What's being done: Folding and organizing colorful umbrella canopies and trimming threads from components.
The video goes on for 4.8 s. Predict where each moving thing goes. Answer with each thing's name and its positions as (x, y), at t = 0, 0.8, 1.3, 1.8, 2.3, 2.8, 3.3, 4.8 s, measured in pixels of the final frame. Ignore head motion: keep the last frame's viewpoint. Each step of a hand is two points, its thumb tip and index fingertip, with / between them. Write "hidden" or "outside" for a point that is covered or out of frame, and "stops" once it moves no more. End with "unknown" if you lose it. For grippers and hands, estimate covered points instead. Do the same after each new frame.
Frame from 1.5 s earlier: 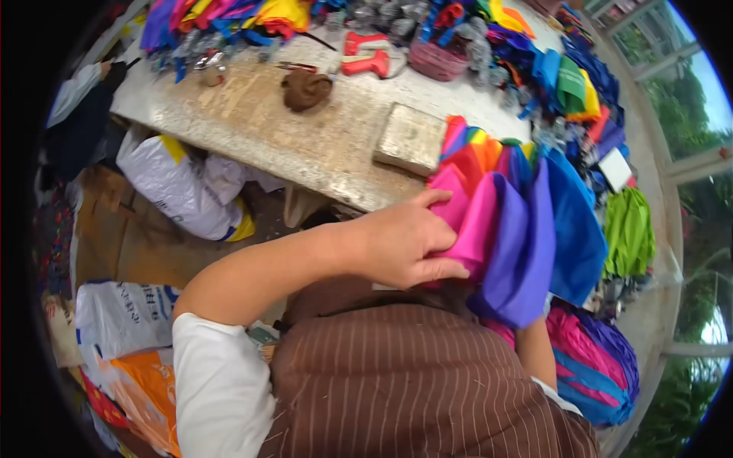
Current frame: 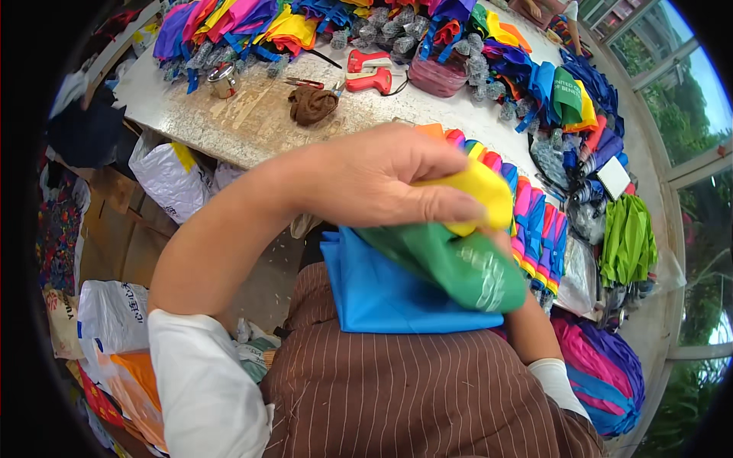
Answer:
rainbow folding umbrella: (429, 246) (452, 233) (451, 241) (518, 236) (504, 223) (442, 199) (397, 143) (407, 294)
left hand: (466, 203)/(459, 200) (390, 121)/(400, 138) (413, 140)/(402, 179) (454, 178)/(464, 162) (476, 229)/(458, 195) (382, 155)/(408, 142) (354, 129)/(389, 116) (356, 358)/(421, 252)
right hand: (458, 202)/(450, 175) (517, 169)/(501, 155) (536, 150)/(516, 144) (565, 144)/(543, 149) (496, 187)/(480, 192) (426, 242)/(415, 234) (424, 283)/(402, 270) (466, 325)/(463, 309)

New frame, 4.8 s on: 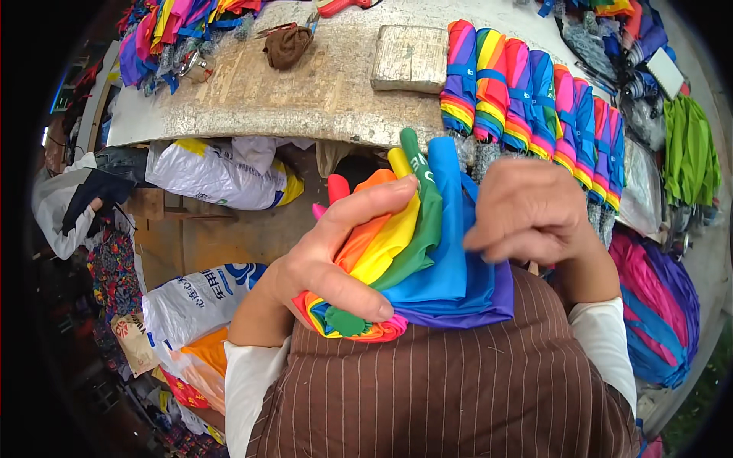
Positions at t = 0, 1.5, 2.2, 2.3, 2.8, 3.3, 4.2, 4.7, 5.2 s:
rainbow folding umbrella: (401, 246) (379, 246) (300, 54) (350, 89) (365, 106) (309, 122) (313, 174) (325, 178) (317, 185)
left hand: (355, 327)/(407, 188) (382, 320)/(408, 307) outside (298, 13)/outside (303, 49)/outside (237, 80)/(221, 31) (242, 187)/(228, 149) (260, 198)/(249, 151) (309, 206)/(287, 166)
right hand: (482, 288)/(474, 266) (460, 269)/(447, 250) (343, 112)/(310, 60) (347, 89)/(318, 61) (390, 142)/(340, 135) (418, 116)/(422, 40) (418, 194)/(434, 171) (440, 168)/(434, 154) (351, 86)/(337, 72)

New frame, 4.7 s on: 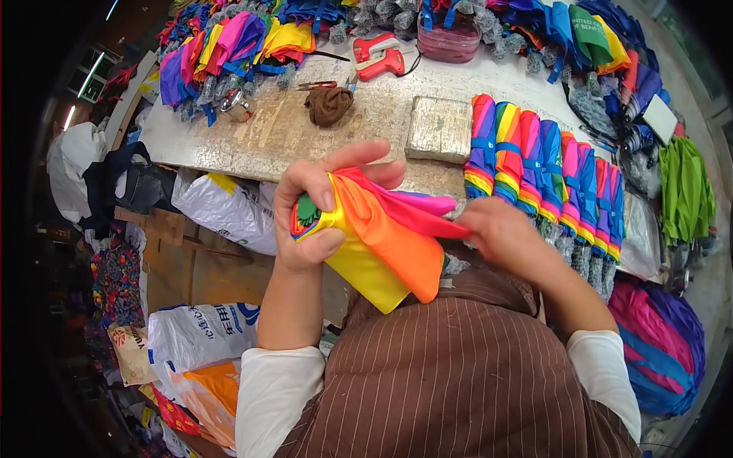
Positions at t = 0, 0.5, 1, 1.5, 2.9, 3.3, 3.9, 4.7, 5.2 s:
rainbow folding umbrella: (376, 235) (395, 240) (404, 241) (426, 275) (387, 109) (427, 194) (432, 174) (406, 141) (422, 186)
left hand: (338, 245)/(328, 205) (387, 254)/(373, 223) (388, 254)/(374, 224) (355, 247)/outside (341, 71)/(358, 64) (325, 130)/(356, 118) (414, 125)/(404, 100) (351, 92)/(355, 85) (378, 128)/(385, 122)
right hand: (464, 231)/(459, 219) (420, 170)/(414, 159) (433, 207)/(440, 183) (446, 318)/(353, 255) (414, 193)/(419, 209) (448, 162)/(427, 148) (452, 237)/(443, 182) (402, 228)/(416, 248) (463, 154)/(459, 139)

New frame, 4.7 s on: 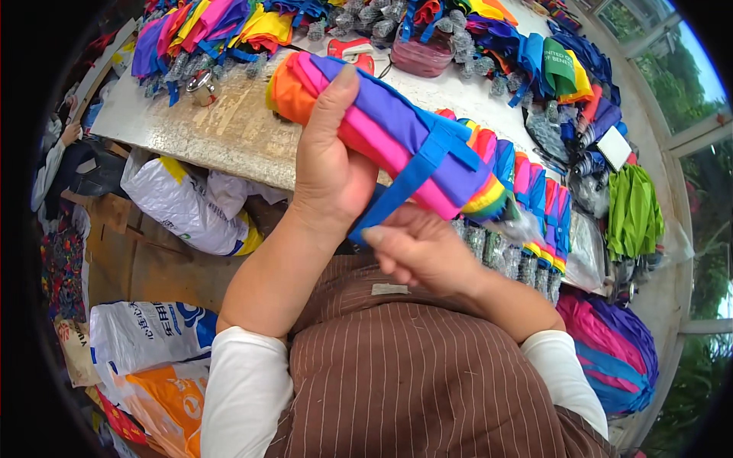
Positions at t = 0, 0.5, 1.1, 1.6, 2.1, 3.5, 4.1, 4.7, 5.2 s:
rainbow folding umbrella: (389, 137) (389, 187) (375, 173) (524, 185) (515, 152) (583, 200) (562, 221) (569, 204) (569, 204)
left hand: (349, 80)/(352, 75) (359, 123)/(365, 118) (377, 134)/(368, 124) (331, 94)/(318, 79) (319, 86)/(316, 86) (220, 48)/(226, 35) (533, 335)/(567, 339) (251, 81)/(257, 66) (218, 95)/(217, 99)
right hand: (370, 223)/(381, 246) (432, 161)/(429, 146) (407, 233)/(420, 160) (519, 194)/(516, 185) (513, 168)/(512, 165) (579, 194)/(582, 192) (555, 227)/(571, 218) (503, 177)/(508, 139) (463, 142)/(467, 109)

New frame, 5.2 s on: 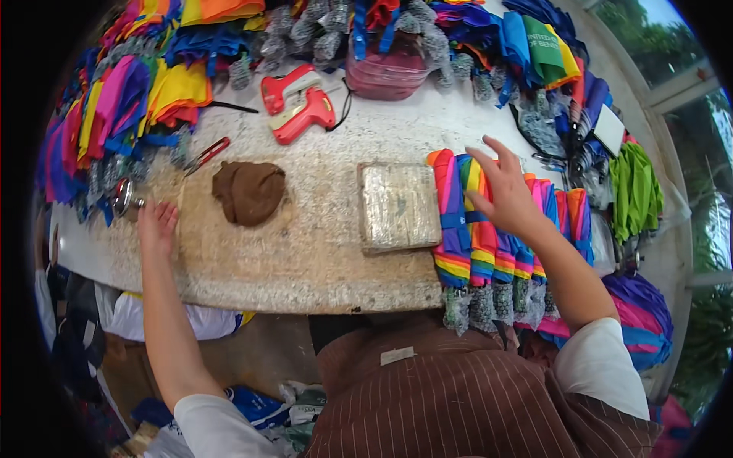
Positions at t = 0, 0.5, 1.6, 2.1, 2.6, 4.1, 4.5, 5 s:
left hand: (152, 196)/(154, 199) (164, 195)/(177, 197) (174, 259)/(182, 247) (189, 313)/(196, 300) (247, 309)/(259, 302) (510, 316)/(484, 292) (505, 301)/(482, 278) (521, 294)/(519, 266)
right hand: (474, 193)/(472, 150) (516, 102)/(516, 102) (552, 78)/(545, 83) (542, 133)/(539, 132) (606, 127)/(619, 125) (521, 240)/(521, 284) (518, 233)/(516, 273) (523, 224)/(531, 261)

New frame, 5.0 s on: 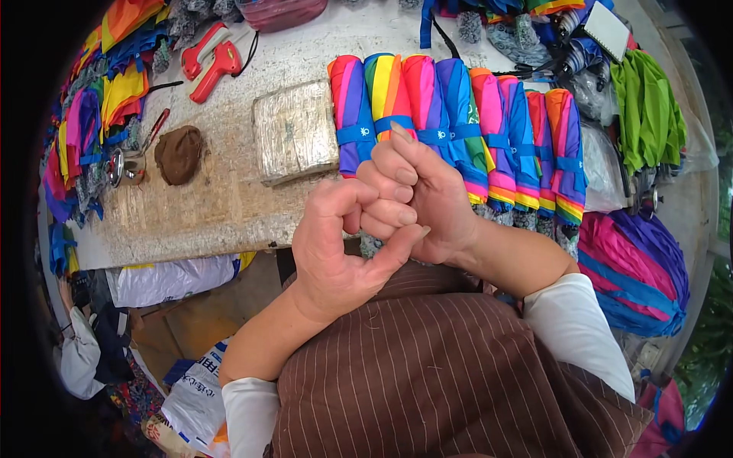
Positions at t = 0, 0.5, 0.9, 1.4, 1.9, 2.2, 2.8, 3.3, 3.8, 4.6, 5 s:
blue-handled scissors: (538, 79) (538, 79) (538, 79) (538, 79) (538, 79) (538, 79) (538, 79) (538, 79) (538, 79) (549, 11) (242, 267)
left hand: (412, 228)/(369, 189) (403, 255)/(375, 224) (391, 257)/(364, 236) (389, 258)/(373, 242) (388, 265)/(365, 243) (383, 269)/(359, 249) (316, 247)/(314, 237) (333, 238)/(329, 230) (341, 246)/(338, 236) (320, 253)/(322, 229) (213, 255)/(240, 240)
right hand: (397, 126)/(411, 179) (393, 149)/(403, 203) (385, 159)/(395, 214) (388, 160)/(398, 209) (381, 172)/(388, 225) (380, 180)/(382, 233) (566, 84)/(563, 80) (548, 90)/(542, 77) (554, 87)/(554, 78) (565, 60)/(558, 59) (353, 260)/(339, 213)

